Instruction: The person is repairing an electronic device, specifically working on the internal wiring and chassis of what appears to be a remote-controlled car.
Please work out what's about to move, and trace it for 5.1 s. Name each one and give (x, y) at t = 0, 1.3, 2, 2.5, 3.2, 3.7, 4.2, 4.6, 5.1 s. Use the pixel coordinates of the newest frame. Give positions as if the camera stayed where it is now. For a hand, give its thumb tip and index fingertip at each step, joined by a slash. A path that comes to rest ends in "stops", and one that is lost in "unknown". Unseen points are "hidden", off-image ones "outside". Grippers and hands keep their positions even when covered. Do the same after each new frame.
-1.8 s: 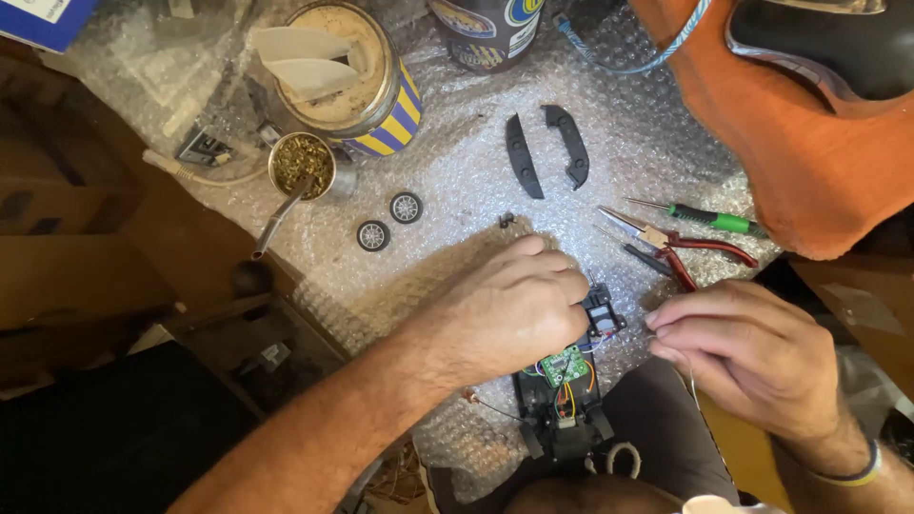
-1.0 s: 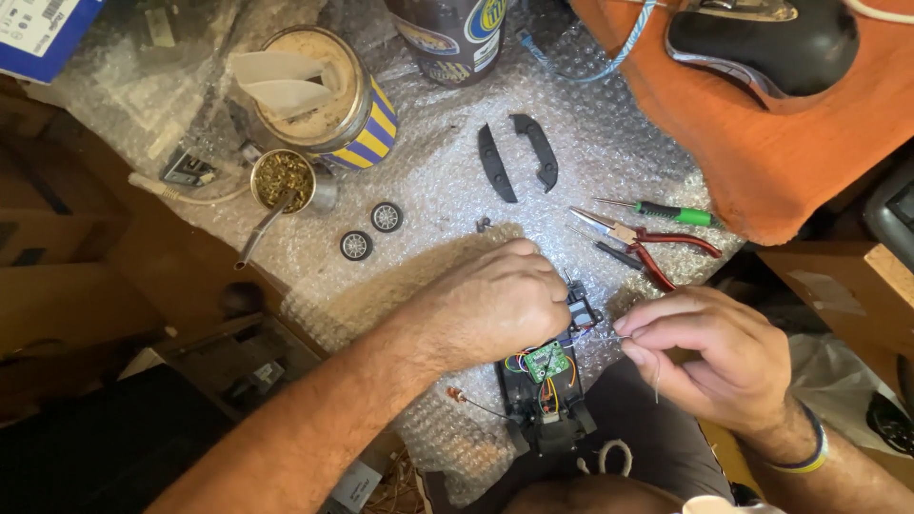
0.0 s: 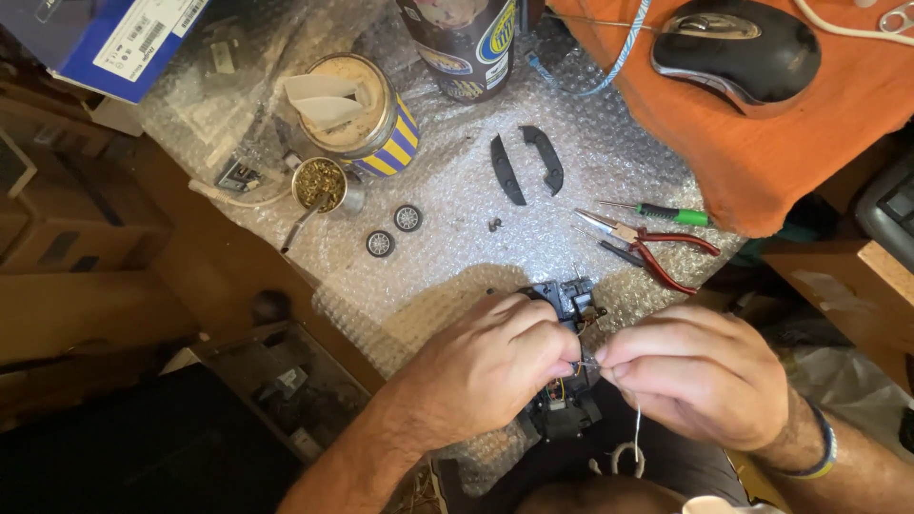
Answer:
black RC car chassis with green circuit board: (563, 368) (570, 367) (567, 362) (571, 362) (562, 349) stops
thin bent silver wire: (628, 388) (619, 384) (613, 378) (621, 380) (631, 405) (633, 400) (613, 392) (631, 411) (631, 419)
small dark plastic car part: (578, 363) (581, 360) hidden hidden (581, 380) (588, 371) (582, 403) stops
left hand: (573, 368)/(559, 364) (572, 364)/(554, 368) (556, 354)/(545, 357) (559, 355)/(548, 364) (572, 377)/(568, 372) (579, 372)/(569, 368) (572, 408)/(570, 391) (578, 405)/(571, 398) (578, 398)/(572, 389)
right hand: (615, 387)/(619, 372) (598, 368)/(611, 360) (591, 360)/(603, 351) (597, 367)/(610, 356) (611, 400)/(622, 385) (601, 381)/(621, 372) (634, 398)/(659, 386) (613, 411)/(641, 405) (611, 416)/(626, 405)

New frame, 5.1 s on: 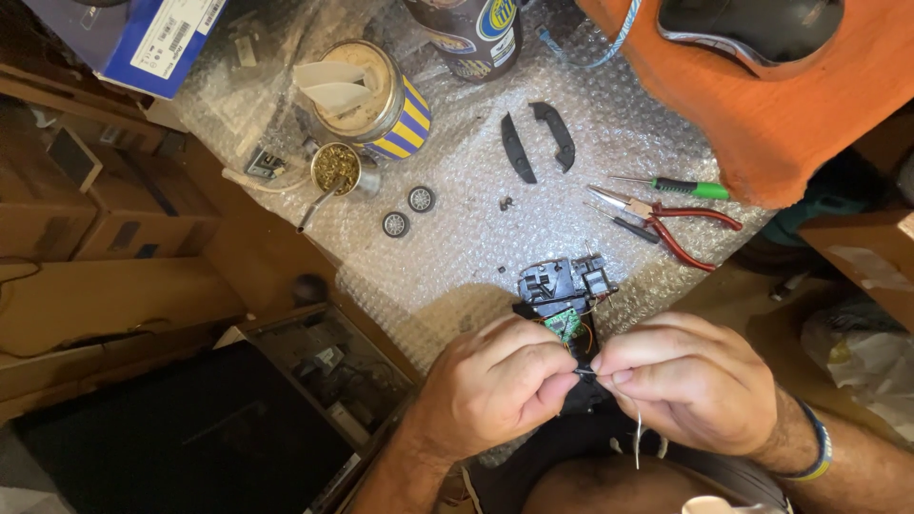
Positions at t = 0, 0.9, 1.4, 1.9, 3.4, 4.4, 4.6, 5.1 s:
thin bent silver wire: (626, 391) (613, 380) (619, 375) (624, 375) (583, 350) (585, 352) (585, 357) (591, 368)
small dark plastic car part: (580, 371) (579, 354) (571, 353) (576, 348) (571, 352) (577, 356) (578, 357) (576, 372)
left hand: (573, 370)/(568, 362) (566, 352)/(561, 348) (556, 352)/(558, 345) (564, 348)/(560, 343) (565, 352)/(561, 349) (569, 355)/(572, 351) (575, 362)/(569, 347) (573, 370)/(572, 365)
right hand: (607, 388)/(620, 377) (591, 368)/(612, 363) (592, 367)/(611, 359) (590, 357)/(615, 359) (589, 346)/(583, 337) (594, 347)/(592, 344) (597, 352)/(595, 351) (596, 370)/(595, 363)

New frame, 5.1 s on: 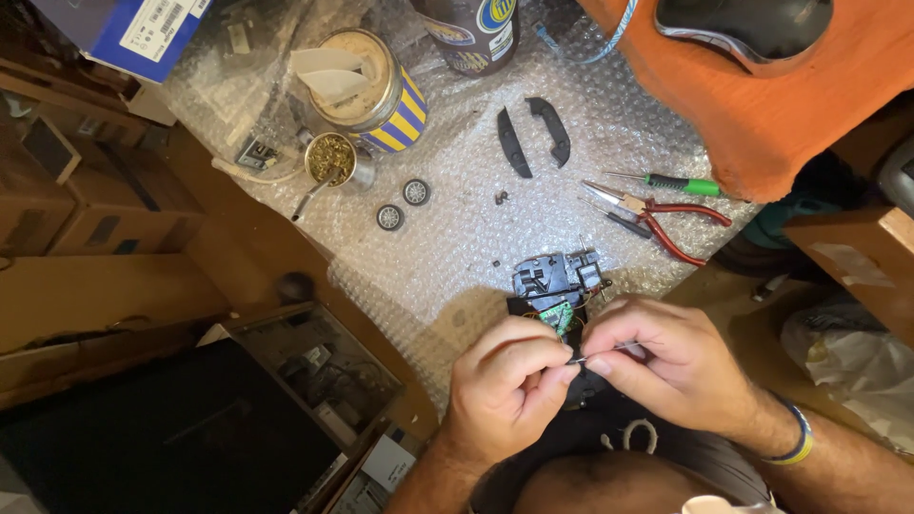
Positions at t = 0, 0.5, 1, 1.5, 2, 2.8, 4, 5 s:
red-handled needle-nose pliers: (646, 207) (646, 207) (646, 207) (646, 207) (646, 207) (650, 208) (686, 451) (660, 484)
thin bent silver wire: (586, 358) (587, 364) (585, 370) (608, 358) (622, 368) (602, 454) (578, 459) (612, 468)
small dark plastic car part: (573, 361) (575, 366) (583, 378) (591, 391) (578, 399) (544, 440) (517, 465) (548, 492)
left hand: (569, 359)/(568, 354) (571, 369)/(564, 361) (573, 371)/(572, 365) (594, 389)/(583, 382) (576, 400)/(575, 391) (551, 450)/(544, 435) (518, 472)/(516, 466) (549, 503)/(552, 482)
right hand: (591, 360)/(590, 353) (588, 361)/(588, 364) (590, 368)/(590, 367) (607, 381)/(590, 390) (600, 382)/(590, 387) (661, 252)/(689, 229) (709, 496)/(678, 483) outside/(662, 510)

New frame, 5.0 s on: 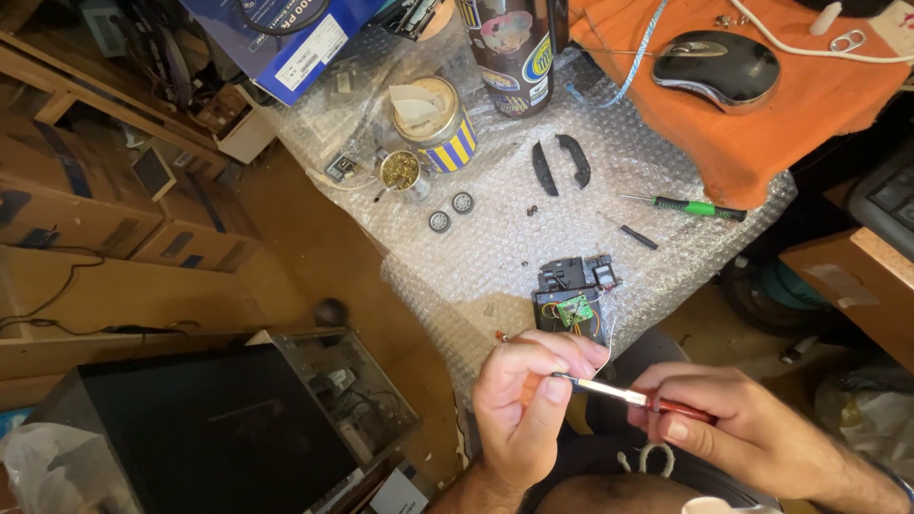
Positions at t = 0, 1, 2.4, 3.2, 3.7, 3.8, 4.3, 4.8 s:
red-handled needle-nose pliers: (650, 401) (660, 400) (661, 417) (651, 407) (650, 406) (649, 406) (647, 401) (660, 382)
thin bent silver wire: (607, 357) (616, 359) (623, 373) (618, 369) (618, 367) (617, 368) (617, 365) (629, 354)
small dark plastic car part: (558, 376) (570, 372) (575, 389) (563, 383) (564, 382) (561, 383) (561, 377) (520, 371)
left hand: (559, 380)/(562, 372) (569, 373)/(582, 369) (568, 390)/(589, 383) (557, 384)/(576, 374) (559, 386)/(573, 372) (556, 385)/(572, 372) (553, 394)/(564, 357) (562, 355)/(565, 354)
right hand: (660, 426)/(656, 444) (666, 418)/(656, 440) (670, 436)/(663, 457) (664, 432)/(661, 437) (665, 428)/(659, 435) (664, 427)/(660, 436) (664, 424)/(663, 434) (680, 407)/(682, 410)

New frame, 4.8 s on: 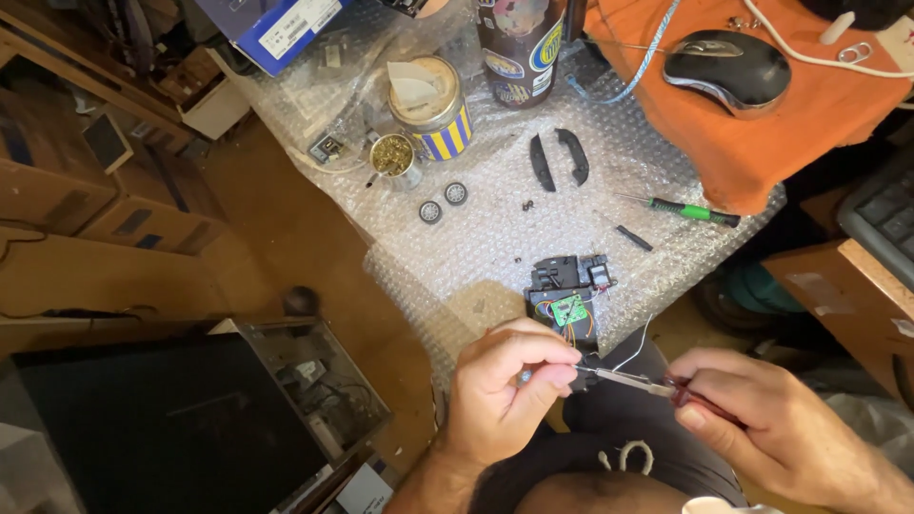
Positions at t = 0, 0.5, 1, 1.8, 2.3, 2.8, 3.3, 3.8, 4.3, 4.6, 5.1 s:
red-handled needle-nose pliers: (673, 390) (677, 391) (689, 347) (640, 290) (608, 248) (611, 255) (618, 262) (605, 253) (578, 247) (569, 246) (566, 244)
thin bent silver wire: (630, 358) (633, 358) hidden hidden (622, 261) (624, 263) (625, 275) (600, 270) (579, 266) (570, 266) (566, 264)
small dark plastic car part: (526, 376) hidden hidden hidden (568, 273) (566, 271) (570, 279) hidden hidden hidden hidden
left hand: (571, 360)/(574, 359) (583, 372)/(581, 363) (539, 347)/(535, 344) (582, 318)/(567, 285) (562, 284)/(560, 261) (561, 279)/(572, 278) (568, 282)/(565, 275) (530, 275)/(519, 258) (506, 276)/(519, 256) (507, 279)/(523, 259) (513, 290)/(523, 263)
right hand: (683, 414)/(681, 415) (689, 412)/(685, 413) (706, 372)/(695, 363) (617, 321)/(621, 309) (600, 280)/(604, 290) (601, 291)/(608, 298) (595, 294)/(595, 289) (593, 274)/(598, 269) (582, 255)/(589, 251) (570, 254)/(583, 248) (568, 253)/(582, 247)

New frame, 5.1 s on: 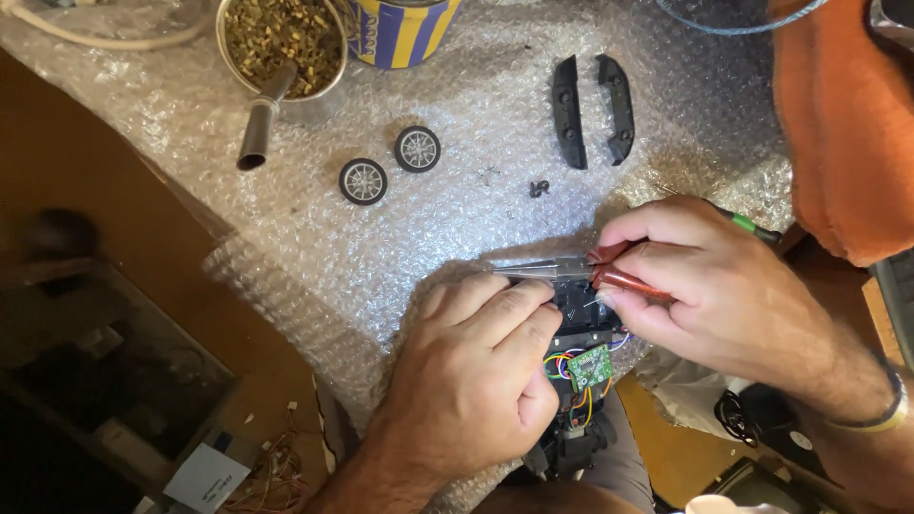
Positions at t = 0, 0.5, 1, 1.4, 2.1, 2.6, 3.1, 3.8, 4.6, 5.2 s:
red-handled needle-nose pliers: (596, 268) (586, 268) (582, 269) (581, 276) (708, 301) (701, 290) (693, 285) (690, 281) (687, 279) (681, 278)
thin bent silver wire: (593, 301) (609, 324) (599, 328) (613, 321) (623, 286) (629, 289) (617, 289) (600, 288) stops
left hand: (530, 360)/(553, 317) (533, 361)/(549, 322) (549, 356)/(564, 319) (626, 324)/(609, 318) (596, 288)/(596, 286) (593, 295)/(595, 295) (591, 288)/(595, 292) (595, 291)/(594, 301) (591, 292)/(587, 303) (586, 289)/(585, 301)
right hand: (601, 286)/(620, 278) (601, 286)/(612, 275) (600, 285)/(617, 277) (610, 299)/(614, 280) (706, 340)/(718, 309) (706, 324)/(720, 293) (695, 319)/(707, 276) (690, 313)/(706, 270) (688, 314)/(711, 273) (683, 305)/(700, 272)

